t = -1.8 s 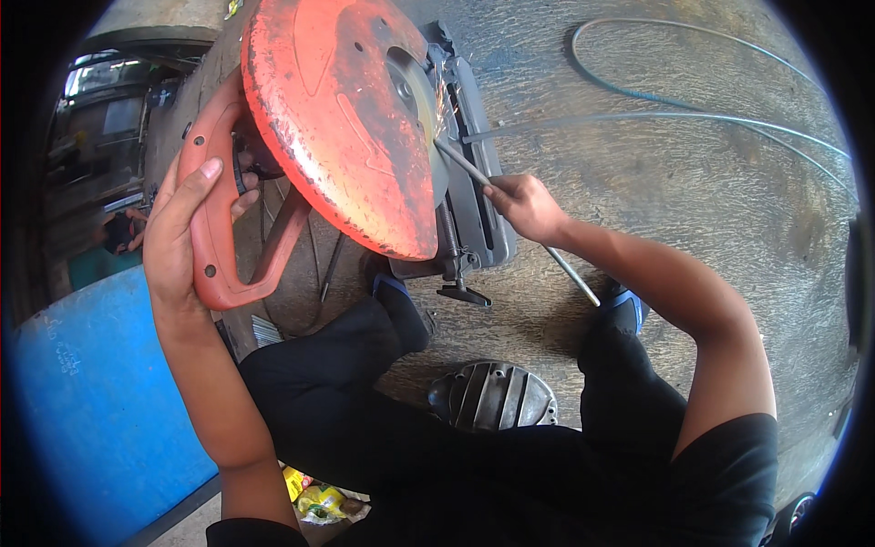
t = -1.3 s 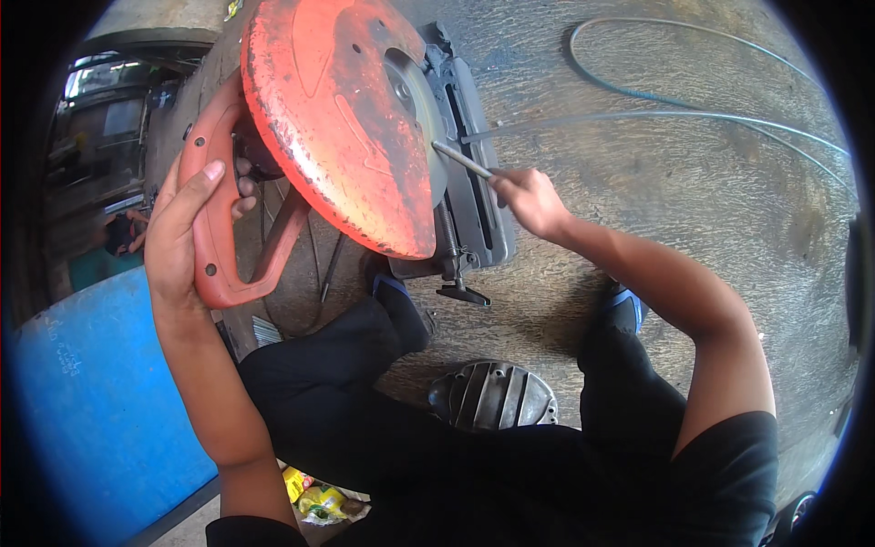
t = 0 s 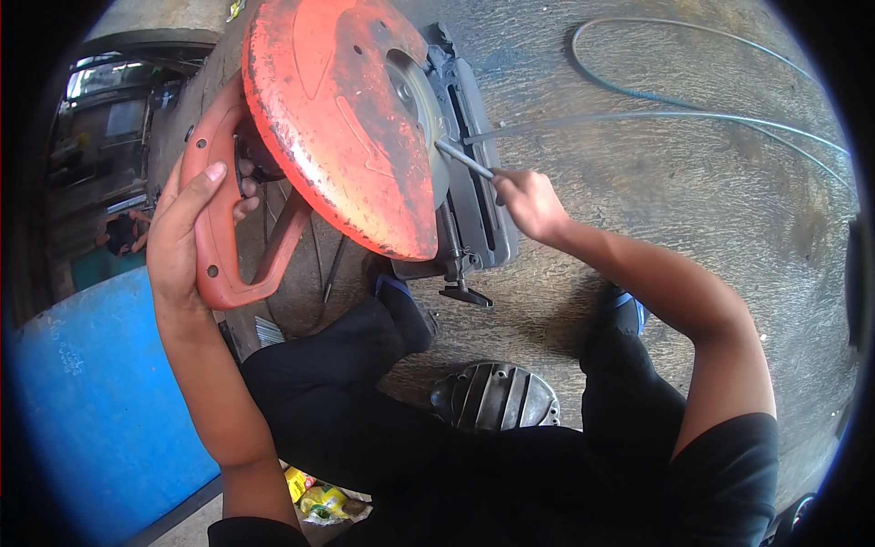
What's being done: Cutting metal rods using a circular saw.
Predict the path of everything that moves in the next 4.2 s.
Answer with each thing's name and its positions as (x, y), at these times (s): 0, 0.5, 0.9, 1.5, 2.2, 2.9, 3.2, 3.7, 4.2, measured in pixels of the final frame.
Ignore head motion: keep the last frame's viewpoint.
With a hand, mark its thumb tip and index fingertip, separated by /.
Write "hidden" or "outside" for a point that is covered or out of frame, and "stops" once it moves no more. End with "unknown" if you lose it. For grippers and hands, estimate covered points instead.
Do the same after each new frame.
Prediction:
short metal rod: (522, 198) (515, 216) (515, 216) (516, 212) (519, 213) (559, 152) (564, 135) (559, 124) (532, 202)
right hand: (497, 184)/(497, 189) (489, 191)/(487, 202) (484, 193)/(489, 197) (494, 187)/(488, 207) (489, 191)/(490, 192) (501, 154)/(511, 152) (501, 145)/(511, 141) (502, 138)/(508, 135) (509, 185)/(501, 194)

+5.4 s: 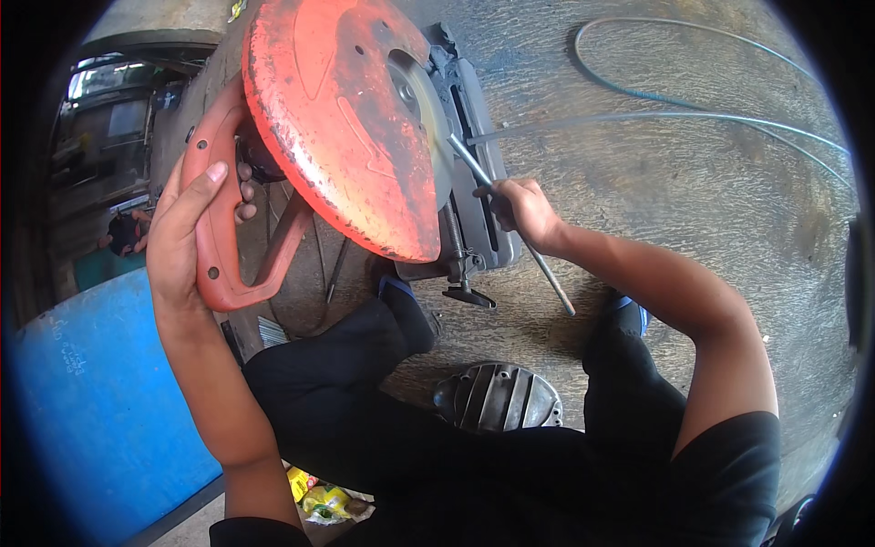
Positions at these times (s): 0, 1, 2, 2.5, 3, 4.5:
short metal rod: (514, 216) (533, 206) (562, 127) (602, 137) (220, 349) (187, 296)
left hand: (218, 162)/(227, 136) (213, 157)/(223, 127) (217, 158)/(228, 127) (252, 133)/(249, 117) (461, 525)/(477, 504) (145, 371)/(155, 337)
right hand: (497, 187)/(480, 200) (495, 187)/(498, 190) (499, 140)/(513, 138) (576, 140)/(568, 134) (207, 364)/(185, 267) (121, 307)/(195, 169)

